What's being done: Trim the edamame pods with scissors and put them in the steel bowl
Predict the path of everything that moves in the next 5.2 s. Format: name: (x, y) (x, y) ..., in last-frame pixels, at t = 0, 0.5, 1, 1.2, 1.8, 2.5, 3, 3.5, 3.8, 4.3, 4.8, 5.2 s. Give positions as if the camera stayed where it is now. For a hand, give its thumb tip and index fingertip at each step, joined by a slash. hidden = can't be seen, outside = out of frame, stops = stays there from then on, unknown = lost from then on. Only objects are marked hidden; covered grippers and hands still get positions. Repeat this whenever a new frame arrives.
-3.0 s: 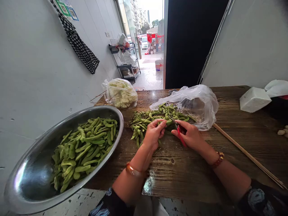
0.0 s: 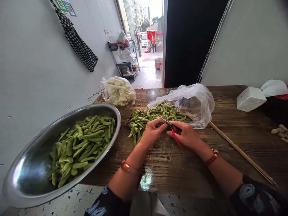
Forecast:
red-handled scissors: (173, 131) (173, 130) (174, 129) (175, 129) (175, 129) (183, 122) (181, 123) (184, 118) (183, 118) (177, 127) (172, 131) (172, 131)
green edamame pod: (164, 123) (162, 123) (160, 118) (163, 120) (163, 120) hidden hidden hidden hidden hidden hidden hidden
green edamame pod: hidden hidden hidden hidden hidden hidden hidden (172, 124) (170, 121) (166, 121) (164, 124) (164, 125)
left hand: (169, 125)/(168, 126) (166, 124)/(165, 126) (159, 118)/(158, 119) (162, 119)/(160, 120) (162, 119)/(161, 121) (159, 118)/(157, 122) (162, 123)/(163, 125) (167, 126)/(169, 129) (167, 122)/(167, 121) (166, 120)/(167, 124) (168, 124)/(169, 126) (169, 126)/(168, 127)
right hand: (167, 133)/(167, 124) (167, 132)/(167, 127) (168, 130)/(169, 121) (168, 130)/(169, 121) (168, 130)/(169, 122) (175, 121)/(175, 116) (174, 121)/(174, 116) (177, 119)/(178, 111) (176, 120)/(177, 113) (169, 127)/(169, 119) (167, 135)/(166, 123) (168, 132)/(168, 124)

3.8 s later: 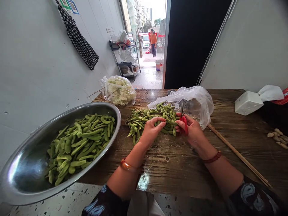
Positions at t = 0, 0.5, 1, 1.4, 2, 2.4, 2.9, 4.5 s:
red-handled scissors: (183, 119) (176, 128) (172, 131) (172, 131) (176, 128) (173, 130) (174, 130) (183, 120)
green edamame pod: (170, 122) (167, 122) (164, 124) (164, 126) (162, 121) (162, 121) (164, 121) hidden
left hand: (167, 123)/(167, 122) (166, 121)/(167, 125) (168, 124)/(169, 126) (169, 126)/(168, 128) (162, 119)/(160, 121) stops
right hand: (176, 121)/(177, 114) (169, 127)/(169, 120) (167, 135)/(166, 124) (167, 133)/(168, 124) (169, 129)/(170, 122) (167, 132)/(169, 122) (169, 130)/(169, 122) (179, 119)/(178, 116)

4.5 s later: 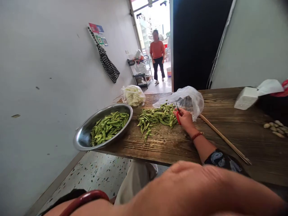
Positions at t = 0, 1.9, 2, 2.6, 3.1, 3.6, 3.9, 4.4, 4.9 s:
red-handled scissors: (178, 113) hidden hidden (178, 111) (175, 114) (171, 118) (171, 118) (168, 122) (168, 123)

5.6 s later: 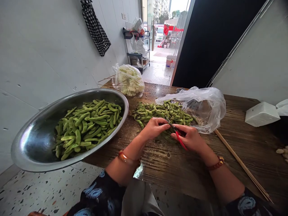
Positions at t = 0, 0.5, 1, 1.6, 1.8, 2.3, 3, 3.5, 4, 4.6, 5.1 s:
green edamame pod: (167, 125) (168, 126) (167, 126) (168, 126) (168, 127) (164, 126) (167, 122) (169, 125) (168, 126) (167, 125) (161, 128)
left hand: (171, 126)/(172, 129) (172, 127)/(172, 129) (172, 127)/(171, 130) (173, 128)/(171, 131) (173, 128)/(171, 131) (168, 120)/(163, 121) (168, 121)/(163, 120) (173, 124)/(173, 127) (174, 126)/(173, 127) (174, 125)/(172, 128) (165, 120)/(165, 121)

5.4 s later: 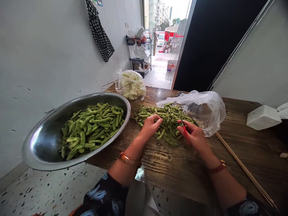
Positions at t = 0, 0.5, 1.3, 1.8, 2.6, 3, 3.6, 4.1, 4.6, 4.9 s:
red-handled scissors: (184, 129) (183, 130) (179, 134) (178, 134) (178, 132) (180, 132) (182, 132) stops
green edamame pod: hidden hidden (169, 126) (168, 127) (167, 121) (169, 122) (156, 122) hidden hidden hidden
left hand: (163, 121)/(161, 124) (167, 128)/(164, 129) (174, 128)/(171, 130) (171, 127)/(169, 129) (166, 120)/(164, 121) (168, 121)/(165, 122) (157, 115)/(156, 117) (156, 131)/(156, 131) (163, 129)/(162, 131) (160, 130)/(159, 130)
right hand: (178, 128)/(177, 122) (176, 129)/(176, 123) (172, 134)/(172, 127) (172, 135)/(171, 130) (172, 133)/(172, 127) (173, 132)/(172, 128) (174, 131)/(174, 126) stops

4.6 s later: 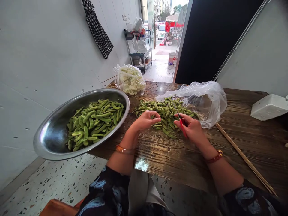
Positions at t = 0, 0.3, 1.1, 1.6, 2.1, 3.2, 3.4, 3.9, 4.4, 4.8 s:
red-handled scissors: (181, 122) (181, 123) (176, 125) (175, 127) (175, 128) (178, 124) (178, 126) (181, 124) (180, 123) (177, 126)
green edamame pod: hidden hidden hidden hidden hidden hidden hidden hidden (156, 122) (158, 115)
left hand: (162, 121)/(161, 123) (159, 123)/(158, 123) (165, 116)/(165, 116) (172, 122)/(170, 122) (171, 121)/(169, 123) (167, 115)/(164, 116) (164, 113)/(161, 114) (158, 123)/(157, 122) (158, 126)/(157, 126) (164, 115)/(162, 115)
right hand: (174, 122)/(174, 117) (174, 122)/(174, 117) (170, 127)/(171, 119) (169, 130)/(170, 120) (169, 128)/(170, 121) (171, 125)/(171, 120) (171, 125)/(171, 121) (174, 123)/(174, 117) (173, 123)/(173, 117) (170, 126)/(170, 119)

